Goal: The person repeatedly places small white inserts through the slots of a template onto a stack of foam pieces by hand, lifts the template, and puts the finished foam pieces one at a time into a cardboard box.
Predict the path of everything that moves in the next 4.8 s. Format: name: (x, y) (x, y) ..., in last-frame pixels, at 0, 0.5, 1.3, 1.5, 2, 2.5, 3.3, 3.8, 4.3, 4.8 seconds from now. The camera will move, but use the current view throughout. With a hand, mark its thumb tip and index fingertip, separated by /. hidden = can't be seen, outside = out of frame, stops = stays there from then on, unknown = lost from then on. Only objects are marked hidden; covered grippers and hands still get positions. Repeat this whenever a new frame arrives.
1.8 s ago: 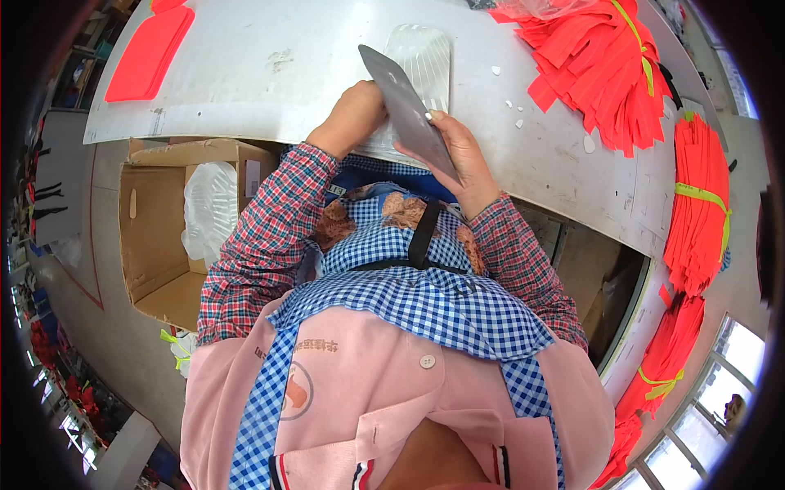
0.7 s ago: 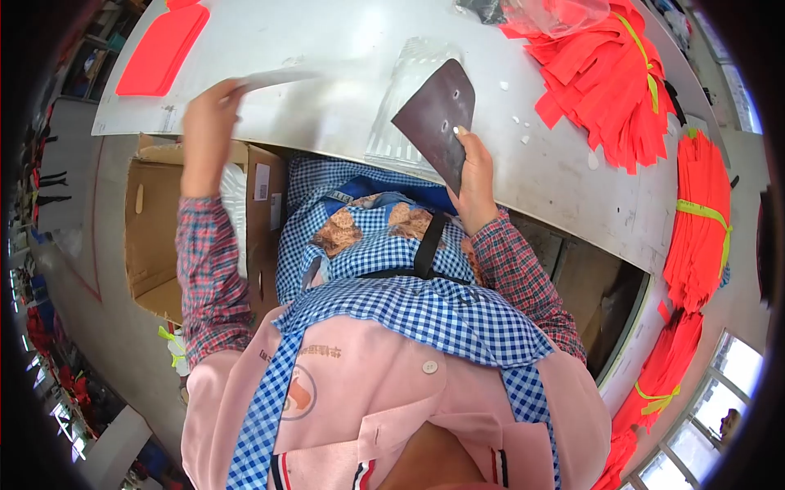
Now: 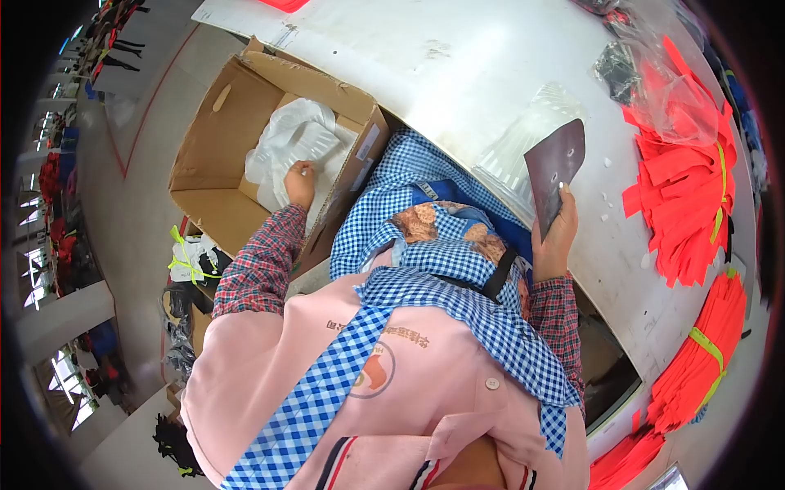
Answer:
dark slotted template: (554, 169) (558, 172) (555, 151) (550, 149) stops
small white chalk-like piece: (562, 185) (570, 187) (567, 169) (565, 173) (561, 175) (564, 179) (541, 153) (548, 141) (555, 130) (561, 120)
left hand: (310, 166)/(309, 165) (312, 165)/(308, 157) (508, 186)/(521, 156) (503, 184)/(514, 154) (501, 184)/(510, 155) (498, 182)/(508, 156) (529, 139)/(544, 126) (529, 141)/(542, 127) unknown
right hand: (566, 185)/(557, 183) (574, 189)/(564, 186) (570, 169)/(569, 174) (566, 174)/(567, 178) (563, 177)/(565, 179) (564, 181)/(565, 184) (545, 155)/(547, 160) (539, 157)/(543, 162) (539, 157)/(541, 162) (564, 120)/(564, 127)

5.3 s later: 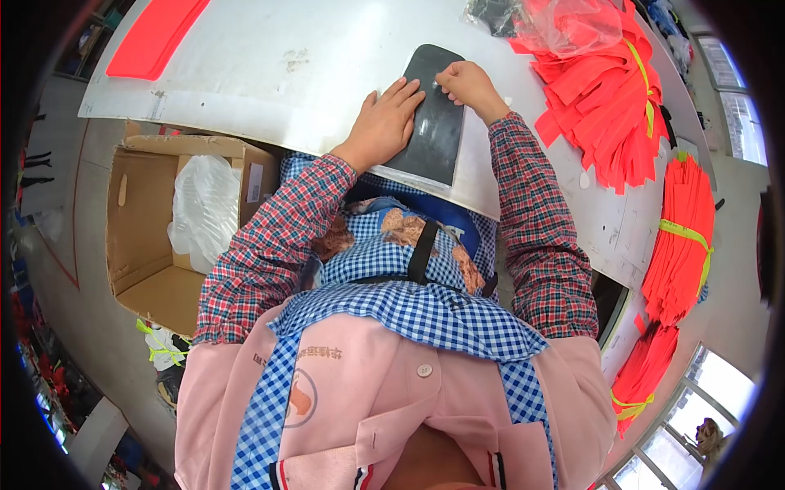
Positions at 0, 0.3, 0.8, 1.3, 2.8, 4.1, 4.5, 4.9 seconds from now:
dark slotted template: (428, 113) (428, 113) (428, 113) (449, 104) (459, 141) (448, 146) (447, 146) (446, 120)
small white chalk-like piece: (435, 83) (435, 83) (462, 84) (458, 98) (475, 143) (465, 146) (464, 146) (464, 118)
thin white foam piece: hidden hidden hidden (415, 162) (428, 96) (180, 203) (214, 200) hidden
right hand: (437, 76)/(442, 84) (437, 78)/(443, 85) (461, 84)/(466, 88) (460, 99)/(463, 101) (480, 146)/(465, 141) (468, 145)/(459, 144) (467, 145)/(456, 144) (468, 118)/(466, 122)

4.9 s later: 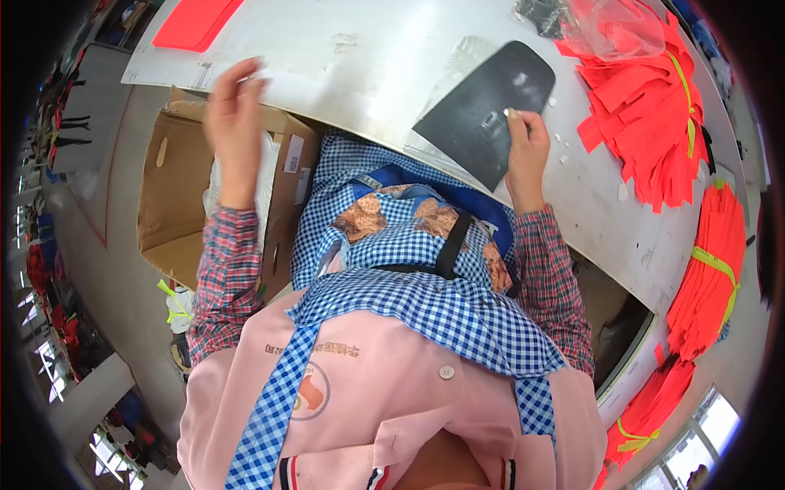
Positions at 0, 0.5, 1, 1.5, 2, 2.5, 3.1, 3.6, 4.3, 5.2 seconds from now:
dark slotted template: (488, 113) (476, 101) stops
small white chalk-like piece: (507, 113) (484, 100) (503, 112) (500, 113) (501, 117) (500, 118) (501, 115) (477, 108) (465, 119) (481, 74)
left hand: (257, 81)/(254, 61) (445, 156)/(445, 118) (436, 155)/(438, 119) (433, 155)/(433, 119) (433, 153)/(436, 117) (434, 152)/(436, 113) (448, 123)/(447, 85) (451, 100)/(462, 80) stops
right hand: (511, 114)/(508, 117) (485, 102)/(490, 105) (503, 113)/(508, 118) (502, 115)/(505, 117) (502, 119)/(504, 121) (503, 120)/(505, 121) (502, 116)/(505, 117) (481, 111)/(483, 116) (469, 113)/(475, 118) (482, 68)/(488, 73)

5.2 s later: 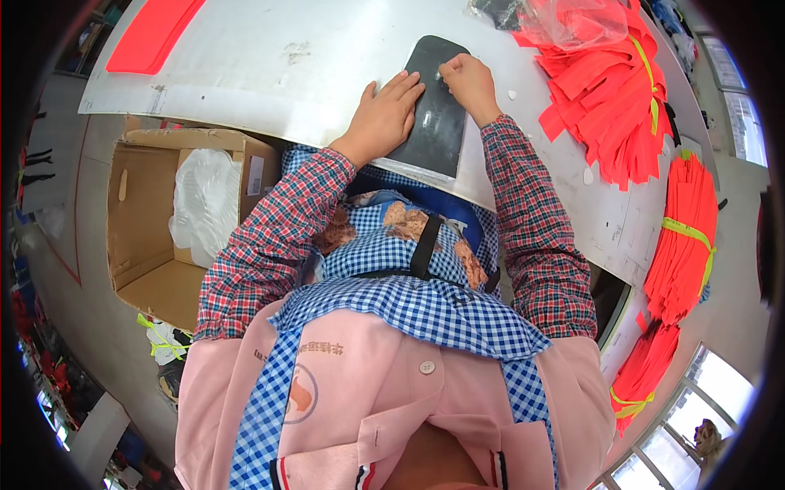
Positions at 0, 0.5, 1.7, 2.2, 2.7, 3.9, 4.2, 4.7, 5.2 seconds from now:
dark slotted template: (430, 105) (430, 105) (470, 89) (513, 125) (439, 134) (445, 137) (447, 136) (444, 138) (452, 111)
small white chalk-like piece: (439, 73) (438, 75) (488, 85) (474, 103) (456, 127) (463, 137) (465, 137) (463, 138) (472, 110)
thin white foam piece: hidden hidden (423, 131) (423, 131) (443, 74) (109, 147) (170, 198) (211, 196) hidden
left hand: (409, 108)/(421, 86) (409, 108)/(421, 86) (399, 99)/(403, 81) (408, 130)/(409, 118) (410, 121)/(410, 116) (115, 167)/(108, 166) (195, 216)/(191, 204) (237, 225)/(228, 216) (180, 117)/(188, 109)
right hand: (440, 67)/(446, 71) (438, 71)/(444, 77) (492, 86)/(490, 89) (517, 121)/(509, 119) (461, 129)/(449, 127) (465, 138)/(457, 137) (466, 136)/(453, 134) (466, 137)/(453, 134) (475, 111)/(474, 115)

